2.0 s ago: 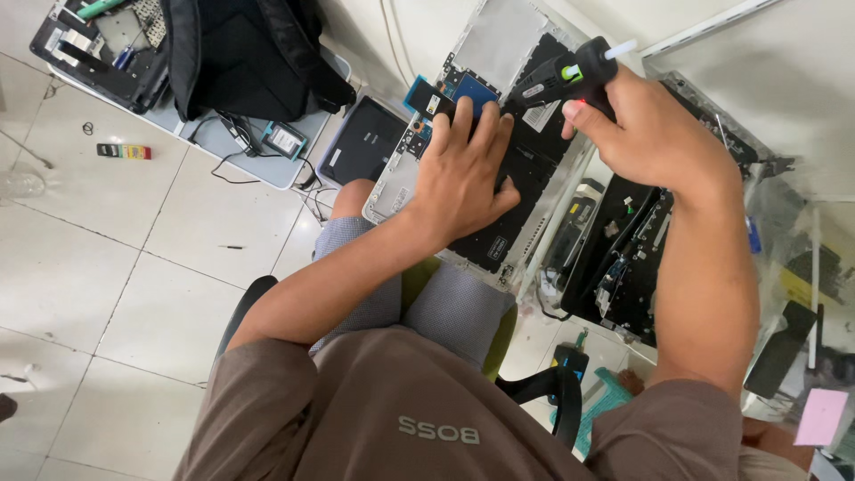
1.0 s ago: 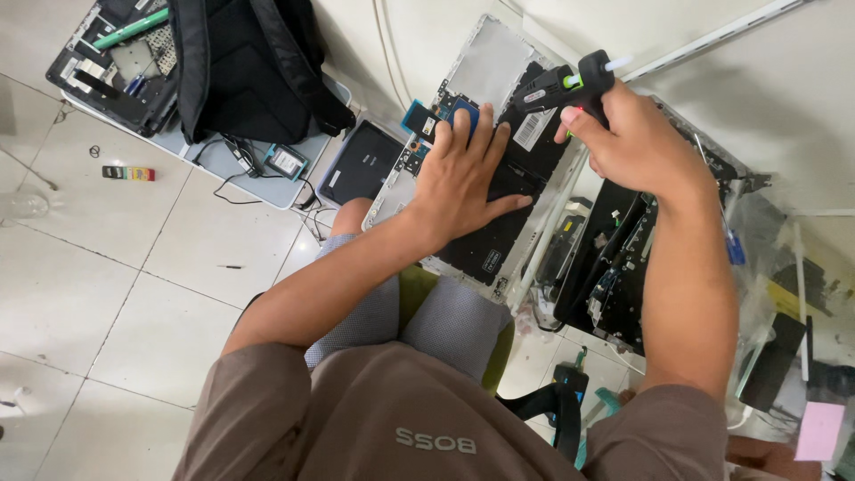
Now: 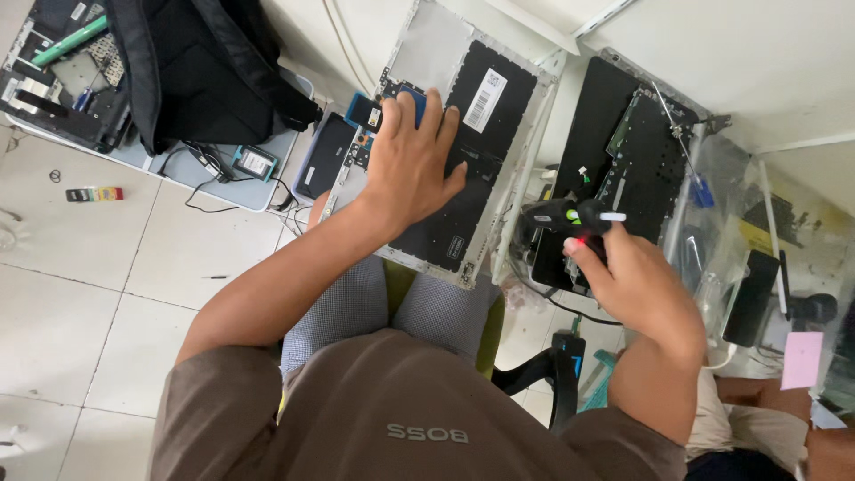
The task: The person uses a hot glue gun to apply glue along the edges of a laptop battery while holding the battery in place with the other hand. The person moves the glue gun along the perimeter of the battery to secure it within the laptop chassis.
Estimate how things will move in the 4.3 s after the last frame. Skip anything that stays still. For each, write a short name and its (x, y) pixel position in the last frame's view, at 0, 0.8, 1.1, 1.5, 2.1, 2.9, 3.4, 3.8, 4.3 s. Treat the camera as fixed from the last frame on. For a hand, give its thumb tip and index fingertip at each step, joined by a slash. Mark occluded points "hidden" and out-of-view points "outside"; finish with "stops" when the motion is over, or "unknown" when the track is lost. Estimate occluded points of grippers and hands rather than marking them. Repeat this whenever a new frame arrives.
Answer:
black and green hot glue gun: (570, 218) (845, 127) (643, 14) (505, 35) (495, 37) (486, 46) (499, 33) stops
left hand: (467, 165)/(445, 107) (467, 139)/(444, 132) (480, 176)/(468, 102) (479, 176)/(464, 108) (477, 176)/(464, 110) (474, 173)/(465, 111) stops
right hand: (573, 244)/(589, 253) outside/(769, 195) (627, 65)/(610, 32) (509, 56)/(516, 64) (498, 61)/(517, 75) (507, 70)/(520, 80) (508, 51)/(525, 62) (511, 45)/(524, 54) (511, 49)/(518, 59)

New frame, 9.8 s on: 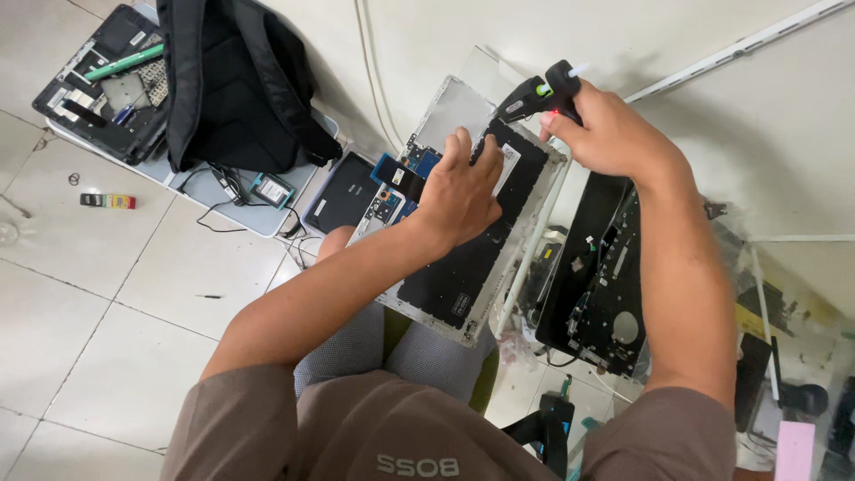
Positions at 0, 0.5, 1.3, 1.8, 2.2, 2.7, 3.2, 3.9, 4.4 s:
right hand: (548, 118)/(547, 138) (550, 113)/(549, 134) (560, 122)/(562, 143) (560, 118)/(569, 145) (559, 120)/(564, 134) (554, 120)/(568, 124) (550, 128)/(563, 128) (559, 125)/(564, 143) (559, 124)/(562, 143)

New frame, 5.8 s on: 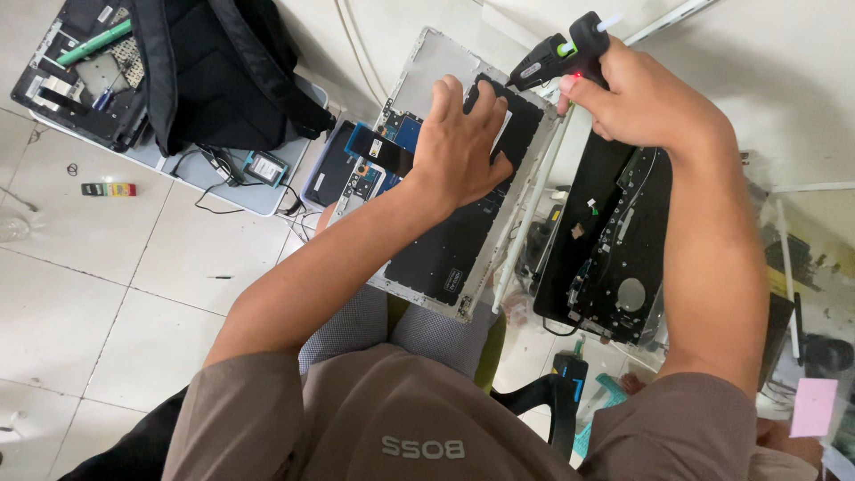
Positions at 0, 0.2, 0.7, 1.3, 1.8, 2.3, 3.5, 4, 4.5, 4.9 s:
black and green hot glue gun: (561, 55) (559, 56) (559, 54) (556, 55) (555, 54) (573, 60) (577, 57) (576, 63) (574, 77) (572, 71)
left hand: (514, 158)/(494, 95) (514, 160)/(494, 96) (512, 160)/(496, 97) (512, 158)/(495, 95) (512, 159)/(497, 95) (514, 160)/(506, 95) (520, 151)/(510, 90) (513, 153)/(508, 95) (510, 159)/(506, 102) (509, 163)/(509, 106)
right hand: (566, 83)/(570, 92) (563, 83)/(566, 102) (567, 80)/(564, 100) (561, 80)/(569, 115) (566, 79)/(566, 103) (582, 86)/(585, 105) (580, 82)/(591, 114) (585, 101)/(581, 90) (580, 113)/(577, 110) (584, 108)/(584, 101)

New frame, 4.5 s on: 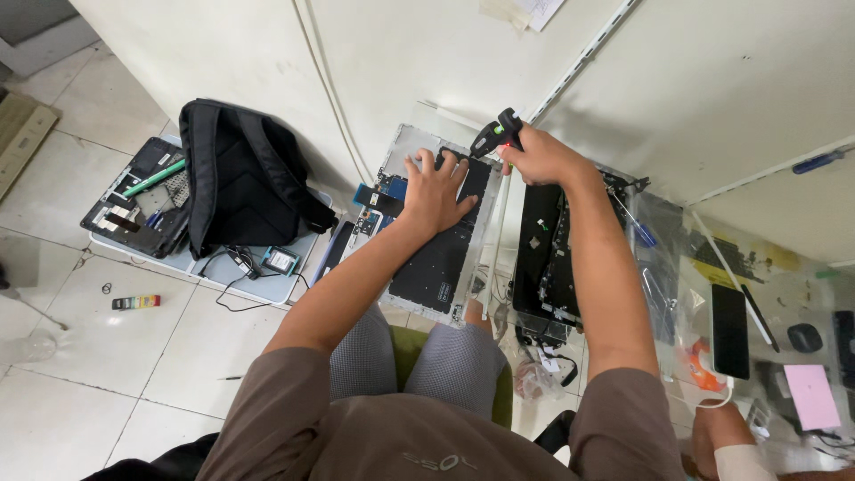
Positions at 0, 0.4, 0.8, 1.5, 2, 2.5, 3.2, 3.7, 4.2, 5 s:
black and green hot glue gun: (497, 134) (494, 129) (494, 129) (497, 132) (509, 128) (503, 181) stops
silver laptop chassis with black panel: (427, 223) (427, 222) (429, 221) (428, 223) (427, 230) (409, 270) stops
left hand: (472, 199)/(462, 162) (471, 201)/(464, 164) (473, 201)/(465, 164) (474, 200)/(465, 164) (472, 212)/(463, 174) (464, 260)/(456, 216) (466, 257)/(459, 214) stops
right hand: (506, 153)/(505, 154) (505, 148)/(507, 147) (507, 148)/(508, 146) (509, 153)/(507, 164) (520, 150)/(515, 160) (516, 195)/(508, 185) (513, 204)/(509, 197) (509, 204)/(503, 194) (507, 199)/(501, 183) (514, 199)/(507, 194)

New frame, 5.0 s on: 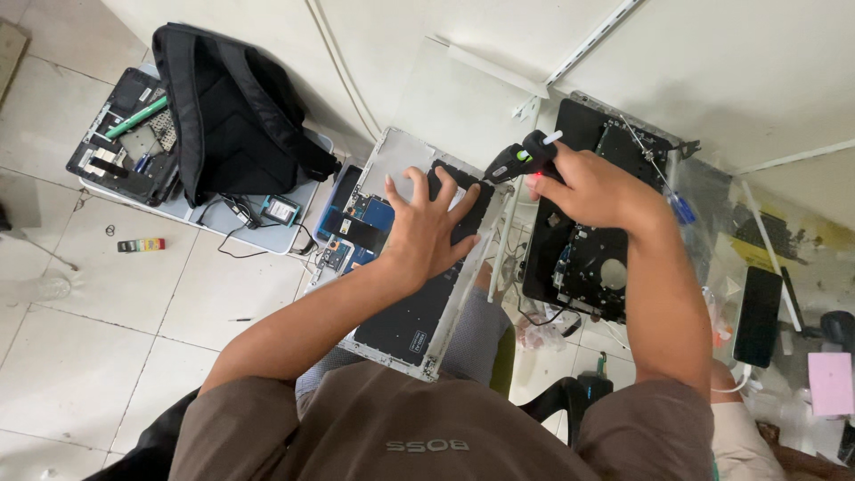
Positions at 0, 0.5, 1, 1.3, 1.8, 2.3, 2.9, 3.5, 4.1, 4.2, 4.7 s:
black and green hot glue gun: (522, 158) (533, 165) (529, 165) (528, 166) (527, 165) (522, 167) (528, 185) (528, 184) (527, 183) stops
right hand: (535, 178)/(527, 167) (545, 186)/(535, 164) (543, 186)/(534, 176) (542, 186)/(534, 175) (542, 185)/(538, 184) (541, 192)/(542, 175) (538, 202)/(539, 193) stops

